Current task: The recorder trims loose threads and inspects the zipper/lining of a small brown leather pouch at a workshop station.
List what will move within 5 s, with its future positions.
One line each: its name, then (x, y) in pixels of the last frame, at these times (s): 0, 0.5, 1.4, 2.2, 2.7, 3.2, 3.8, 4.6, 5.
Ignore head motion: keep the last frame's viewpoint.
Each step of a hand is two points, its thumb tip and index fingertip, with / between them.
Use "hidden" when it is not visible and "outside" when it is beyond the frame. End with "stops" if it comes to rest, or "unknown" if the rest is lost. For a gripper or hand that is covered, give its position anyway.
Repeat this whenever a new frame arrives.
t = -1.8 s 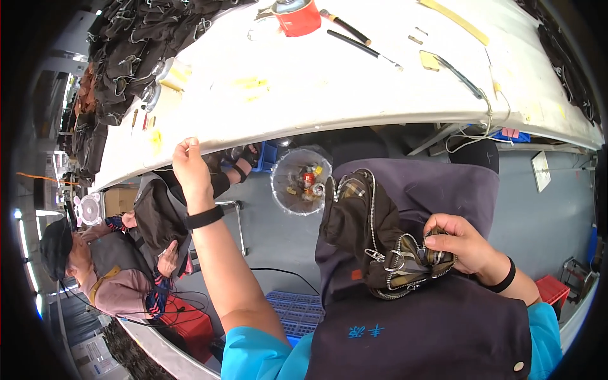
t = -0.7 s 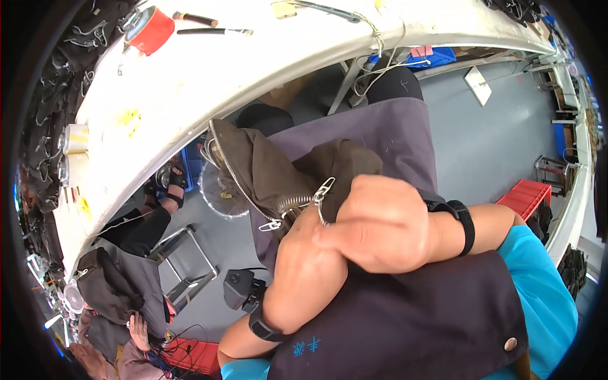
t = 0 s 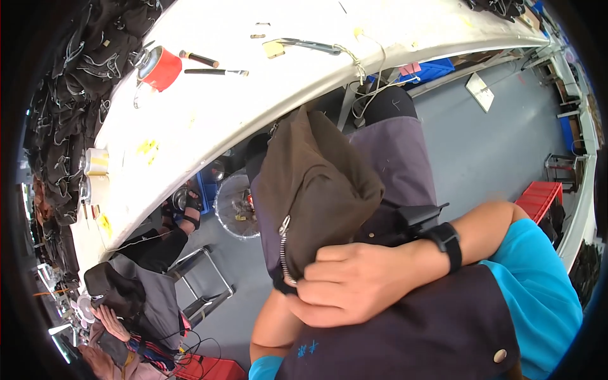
small brown zippered pouch: (313, 195) (315, 245) (300, 246) (307, 224) (291, 236) (318, 226) (405, 159) (409, 219) (325, 209)
left hand: (333, 228)/(331, 223) (348, 255)/(347, 248) (313, 272)/(297, 248) (319, 252)/(293, 217) (310, 271)/(282, 232) (309, 263)/(286, 229) (308, 316)/(290, 289) (324, 254)/(324, 258) (317, 246)/(320, 237)
right hand: (317, 299)/(313, 293) (322, 219)/(340, 223) (286, 196)/(321, 204) (296, 169)/(308, 185) (290, 179)/(302, 195) (324, 155)/(307, 169) (333, 115)/(316, 144) (388, 123)/(393, 167) (401, 199)/(370, 142)

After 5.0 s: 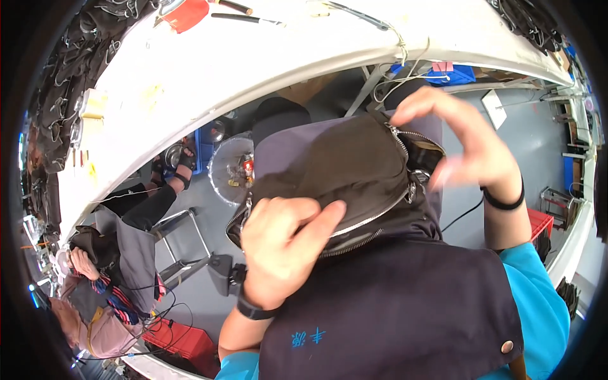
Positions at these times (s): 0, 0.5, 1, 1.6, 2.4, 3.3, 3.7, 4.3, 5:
small brown zippered pouch: (342, 180) (330, 189) (335, 192) (337, 187) (324, 213) (323, 222) (330, 232) (306, 223) (297, 228)
left hand: (325, 219)/(333, 209) (274, 223)/(255, 197) (250, 221)/(251, 211) (295, 253)/(290, 244) (332, 188)/(318, 188) (316, 234)/(308, 223) (310, 224)/(306, 215) (204, 184)/(213, 183) (111, 165)/(105, 160)
right hand: (426, 183)/(403, 121) (377, 213)/(365, 201) (399, 139)/(393, 125) (341, 144)/(359, 119) (338, 207)/(335, 173) (343, 240)/(343, 227) (342, 231)/(344, 222) (341, 201)/(346, 199) (334, 199)/(335, 196)

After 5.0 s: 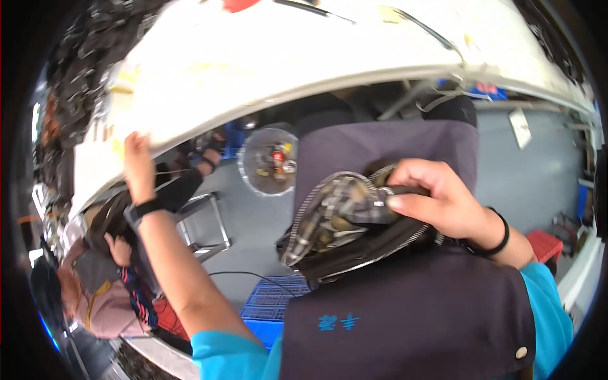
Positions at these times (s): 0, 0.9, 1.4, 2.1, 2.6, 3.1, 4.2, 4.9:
small brown zippered pouch: (351, 228) (390, 210) (401, 206) (412, 208) (410, 205) (414, 216) (406, 204) (392, 208)
left hand: (142, 140)/(135, 134) (346, 240)/(357, 243) (378, 255)/(380, 256) (363, 223)/(373, 226) (414, 255)/(408, 233) (389, 254)/(403, 222) (369, 223)/(353, 220) (384, 216)/(394, 204)
right hand: (392, 205)/(392, 201) (413, 265)/(421, 246) (425, 262)/(422, 223) (441, 225)/(429, 206) (456, 198)/(443, 181) (447, 168)/(434, 156) (449, 169)/(462, 173) (412, 209)/(412, 194)

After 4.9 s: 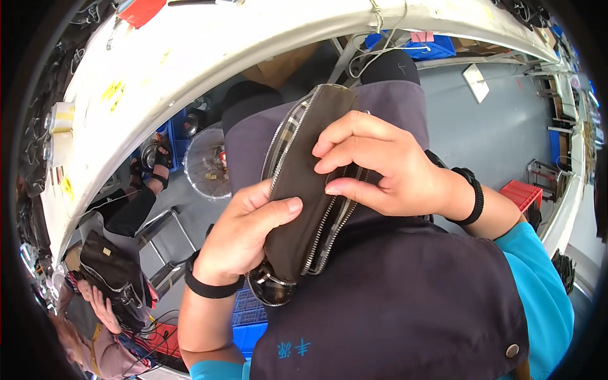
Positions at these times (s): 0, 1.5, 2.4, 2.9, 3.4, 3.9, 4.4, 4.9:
small brown zippered pouch: (309, 190) (329, 185) (326, 204) (332, 204) (334, 201) (334, 203) (334, 193) (337, 191)
left hand: (300, 202)/(315, 184) (313, 224)/(318, 190) (312, 231)/(318, 222) (302, 209)/(317, 208) (312, 226)/(306, 208) (301, 199)/(319, 177) (302, 182)/(318, 174) (298, 185)/(313, 178)
right hand: (334, 187)/(325, 169) (468, 139)/(465, 148) (315, 167)/(336, 170) (326, 161)/(345, 171) (354, 148)/(345, 176) (352, 156)/(338, 135) (347, 248)/(346, 238) (364, 224)/(377, 207)

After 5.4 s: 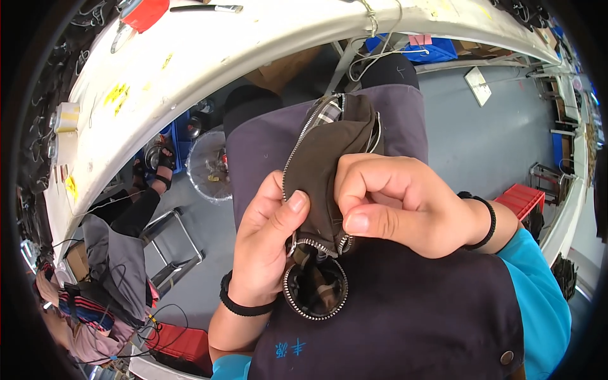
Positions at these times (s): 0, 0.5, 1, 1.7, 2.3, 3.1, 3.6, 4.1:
small brown zippered pouch: (323, 190) (322, 181) (276, 135) (273, 166) (237, 178) (230, 170) (235, 170) (237, 170)
metal thread snips on a cord: hidden outside outside outside (291, 52) (242, 219) (247, 218) (247, 223)
left hand: (298, 187)/(307, 186) (295, 188)/(292, 191) (308, 221)/(273, 212) (254, 269)/(235, 253) (203, 263)/(218, 256) (199, 260)/(211, 255) (202, 260)/(216, 253) (205, 264)/(217, 255)
right hand: (344, 231)/(356, 227) (360, 243)/(367, 244) (284, 192)/(273, 202) (328, 34)/(325, 12) (280, 89)/(270, 80) (254, 235)/(245, 201) (258, 224)/(254, 201) (259, 226)/(258, 206)

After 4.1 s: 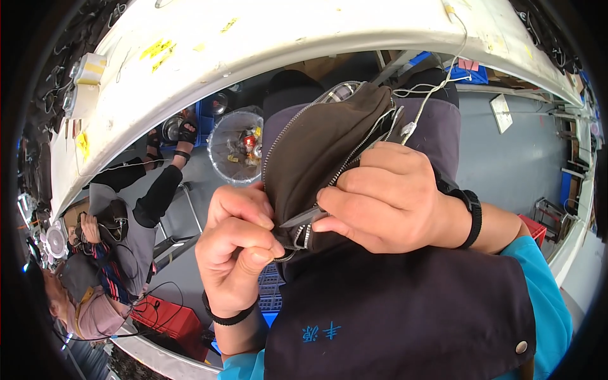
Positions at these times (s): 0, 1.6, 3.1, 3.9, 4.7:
small brown zippered pouch: (321, 160) (309, 152) (350, 196) (340, 161) (330, 162)
metal thread snips on a cord: (312, 216) (330, 165) (401, 212) (353, 282) (359, 299)
left hand: (274, 257)/(277, 246) (256, 215)/(268, 212) (339, 249)/(333, 229) (308, 199)/(303, 207) (323, 209)/(288, 244)
right hand: (326, 220)/(336, 200) (329, 184)/(336, 171) (388, 193)/(378, 183) (357, 246)/(369, 238) (359, 259)/(369, 256)

